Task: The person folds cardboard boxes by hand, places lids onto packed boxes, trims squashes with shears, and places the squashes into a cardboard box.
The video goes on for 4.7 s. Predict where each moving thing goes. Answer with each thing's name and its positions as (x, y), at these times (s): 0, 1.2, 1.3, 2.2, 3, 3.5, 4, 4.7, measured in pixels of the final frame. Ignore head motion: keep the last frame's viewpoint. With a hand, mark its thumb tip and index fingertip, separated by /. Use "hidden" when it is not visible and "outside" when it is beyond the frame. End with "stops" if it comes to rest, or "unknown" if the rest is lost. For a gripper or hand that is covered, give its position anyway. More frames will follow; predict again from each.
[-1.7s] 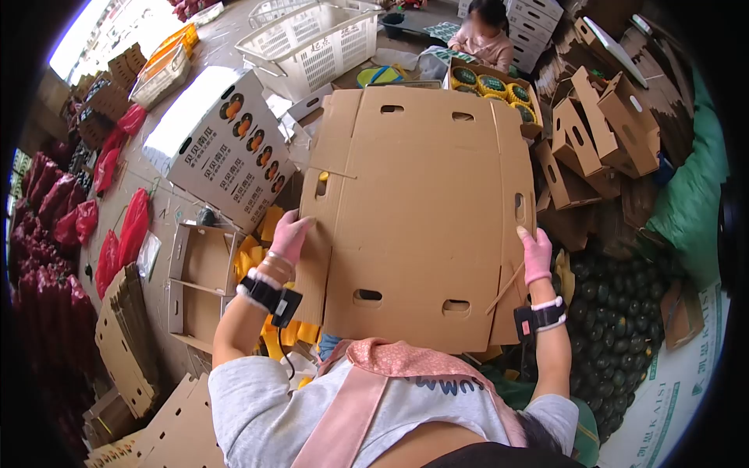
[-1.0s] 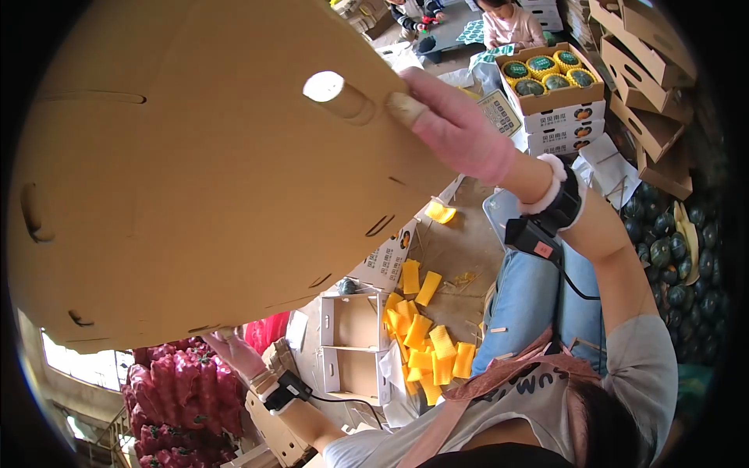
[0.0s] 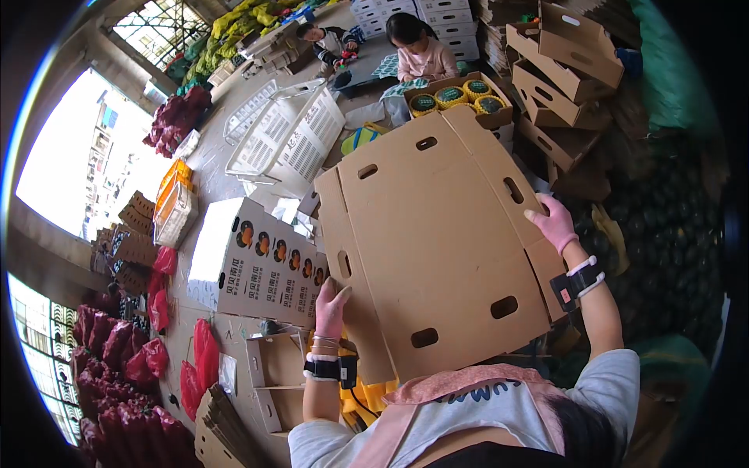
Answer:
brown cardboard box: (435, 240) (432, 278) (433, 271) (446, 288) (450, 291) (450, 301) (462, 325) (576, 205)
brown cardboard box: hidden (406, 162) (406, 162) (406, 162) (406, 162) (406, 162) (406, 162) (408, 244)
left hand: (348, 287)/(349, 283) (385, 356)/(382, 352) (377, 336)/(365, 327) (424, 389)/(435, 373) (363, 260)/(375, 244) (372, 278)/(359, 260) (406, 299)/(404, 262) (357, 261)/(344, 244)
right hand: (528, 213)/(536, 196) (532, 318)/(538, 319) (525, 304)/(533, 310) (511, 377)/(496, 365) (519, 246)/(514, 240) (509, 234)/(511, 218) (499, 279)/(484, 242) (625, 246)/(629, 239)

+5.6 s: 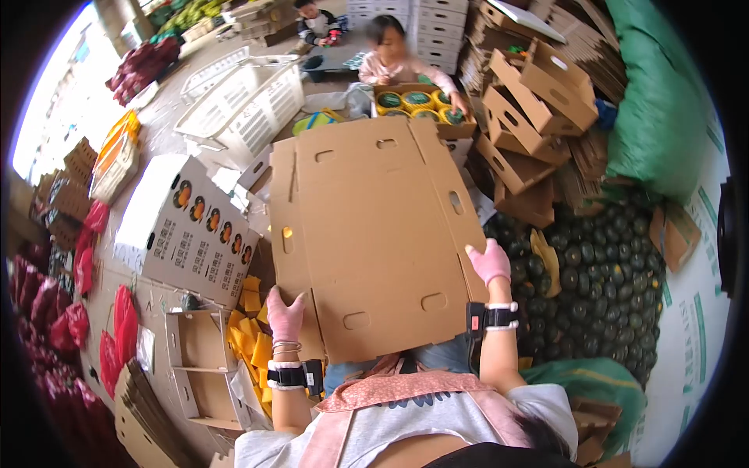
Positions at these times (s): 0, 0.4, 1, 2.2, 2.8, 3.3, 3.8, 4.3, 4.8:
brown cardboard box: (374, 240) (371, 237) (374, 246) (378, 290) (399, 310) (433, 291) (402, 312) (541, 167) (648, 350)
brown cardboard box: hidden hidden (369, 183) (369, 183) (369, 183) (369, 183) (369, 183) (356, 218) (370, 223)
left hand: (299, 295)/(275, 286) (269, 288)/(270, 275) (204, 258)/(219, 255) (364, 387)/(369, 377) (305, 269)/(314, 255) (336, 284)/(334, 261) (359, 258)/(361, 244) (301, 255)/(296, 237) (317, 288)/(295, 266)
right hand: (468, 245)/(485, 244) (503, 254)/(494, 246) (502, 222)/(508, 221) (440, 379)/(430, 364) (469, 246)/(464, 242) (497, 237)/(493, 240) (442, 246)/(444, 241) (616, 273)/(624, 268) (605, 377)/(608, 372)

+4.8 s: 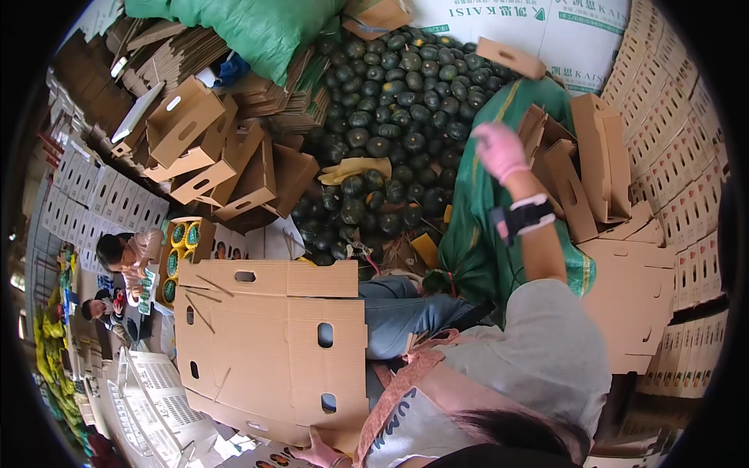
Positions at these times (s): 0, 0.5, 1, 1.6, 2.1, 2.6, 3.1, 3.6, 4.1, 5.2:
brown cardboard box: (272, 349) (269, 367) (305, 369) (312, 364) (310, 365) (291, 349) (313, 359) (324, 364) (324, 360) (348, 368)
left hand: (309, 425)/(288, 434) outside outside outside/(264, 467) outside/(313, 461) (383, 413)/(356, 402) (402, 415)/(387, 403) (262, 436)/(256, 432) (262, 419)/(257, 409) (293, 388)/(266, 378)
right hand: (481, 141)/(476, 136) (300, 270)/(286, 268) (285, 245)/(289, 257) (285, 224)/(287, 227) (379, 293)/(386, 312) (393, 357)/(367, 348) (405, 349)/(397, 349) (305, 287)/(295, 266) (289, 291)/(281, 289) (296, 309)/(287, 305)

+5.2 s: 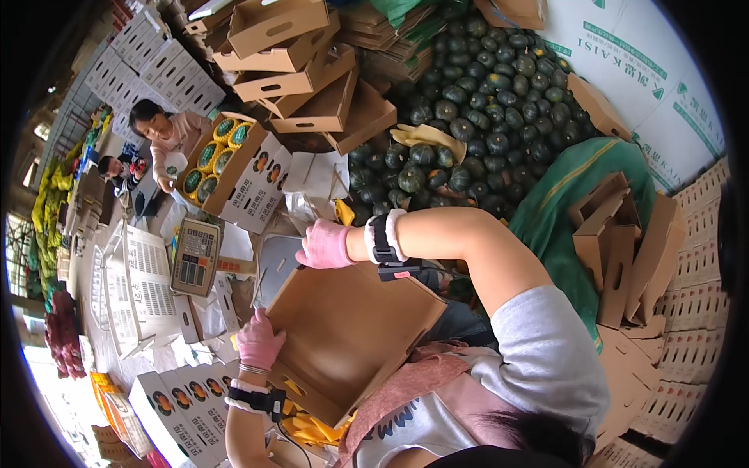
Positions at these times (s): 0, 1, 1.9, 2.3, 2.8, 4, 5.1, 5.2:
brown cardboard box: (345, 333) (156, 392) (238, 284) (300, 279) (318, 274) (313, 268) (301, 282) (310, 282)
green squash: hidden hidden (363, 285) hidden hidden (324, 257) (324, 240) (324, 240)
left hand: (282, 332)/(259, 311) (194, 419)/(186, 412) (182, 321)/(167, 314) (258, 302)/(251, 293) (258, 275)/(268, 274) (275, 323)/(253, 321) (243, 321)/(258, 312) (244, 317)/(262, 309)
right hand: (323, 256)/(315, 247) (466, 170)/(460, 163) (358, 251)/(350, 247) (386, 273)/(382, 257) (387, 288)/(380, 274) (317, 254)/(332, 242) (352, 244)/(344, 254) (364, 251)/(358, 259)

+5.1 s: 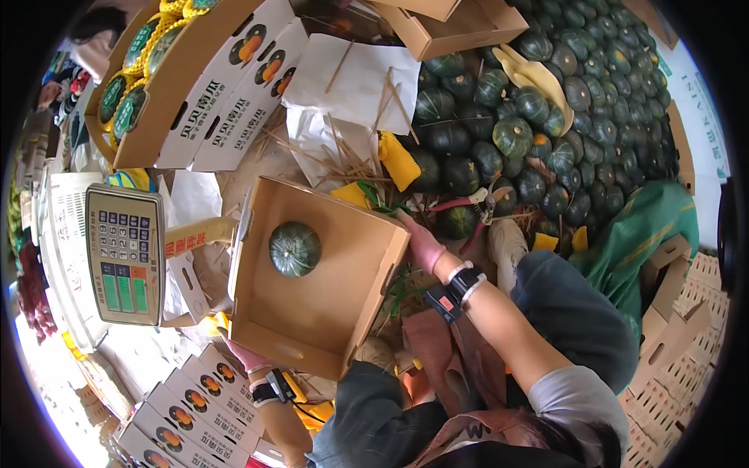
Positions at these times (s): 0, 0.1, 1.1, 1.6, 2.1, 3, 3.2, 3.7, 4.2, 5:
brown cardboard box: (314, 278) (332, 282) (375, 243) stops
green woven sack with yellow stripe: (632, 246) (632, 246) (632, 246) (557, 297) (601, 320) (623, 339) (615, 332) (603, 311) (610, 310) (624, 285)
green squash: hidden hidden hidden hidden hidden hidden hidden (537, 295) (537, 295) (567, 286)
left hand: (219, 326)/(239, 307) (221, 321)/(245, 302) (340, 365)/(316, 336) (337, 402)/(316, 379) (294, 417)/(275, 396) (289, 392)/(281, 366) (361, 336)/(361, 301) (507, 254)/(521, 233) (478, 254)/(487, 231) (495, 251)/(507, 225)
right hand: (398, 212)/(380, 222) (421, 232)/(402, 236) (640, 421)/(644, 411) (519, 351)/(523, 327) (602, 334)/(611, 327) (600, 382)/(593, 377) (580, 401)/(579, 400) (550, 321)/(547, 309) (563, 323)/(566, 312) (570, 298)/(576, 270)

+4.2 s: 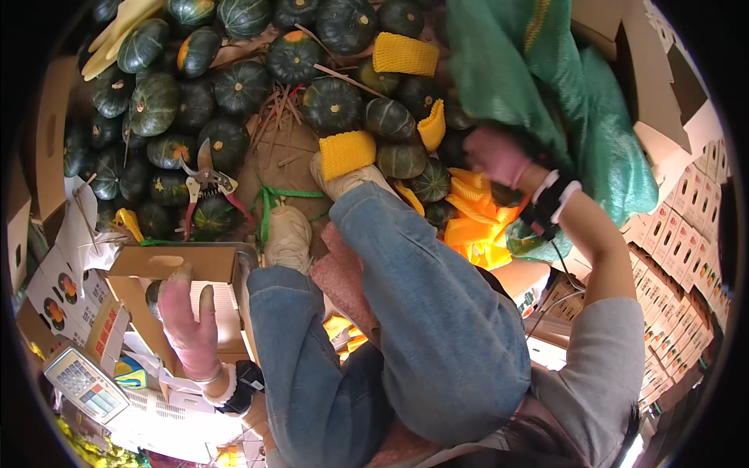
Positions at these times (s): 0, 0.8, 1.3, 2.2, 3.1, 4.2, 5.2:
green woven sack with yellow stripe: (544, 99) (523, 78) (523, 78) (523, 78) (523, 78) (523, 78) (620, 87)
green squash: (401, 158) (392, 161) (211, 99) stops
green squash: (390, 119) (390, 119) (380, 117) (189, 16) stops
green squash with orange patch: hidden hidden hidden hidden (66, 136) (103, 137) (103, 137)
large dark green squash: hidden hidden hidden hidden (493, 88) (408, 49) (348, 22)
left hand: (203, 291)/(186, 269) (194, 298)/(174, 271) (198, 279)/(181, 244) (409, 186)/(416, 180) (73, 157)/(50, 146) (145, 160)/(122, 138) (218, 107)/(211, 68)
right hand: (471, 166)/(468, 146) (398, 190)/(390, 127) (383, 135)/(378, 97) (453, 97)/(446, 79) (507, 124)/(504, 116) (489, 40)/(448, 29) (575, 91)/(576, 85)

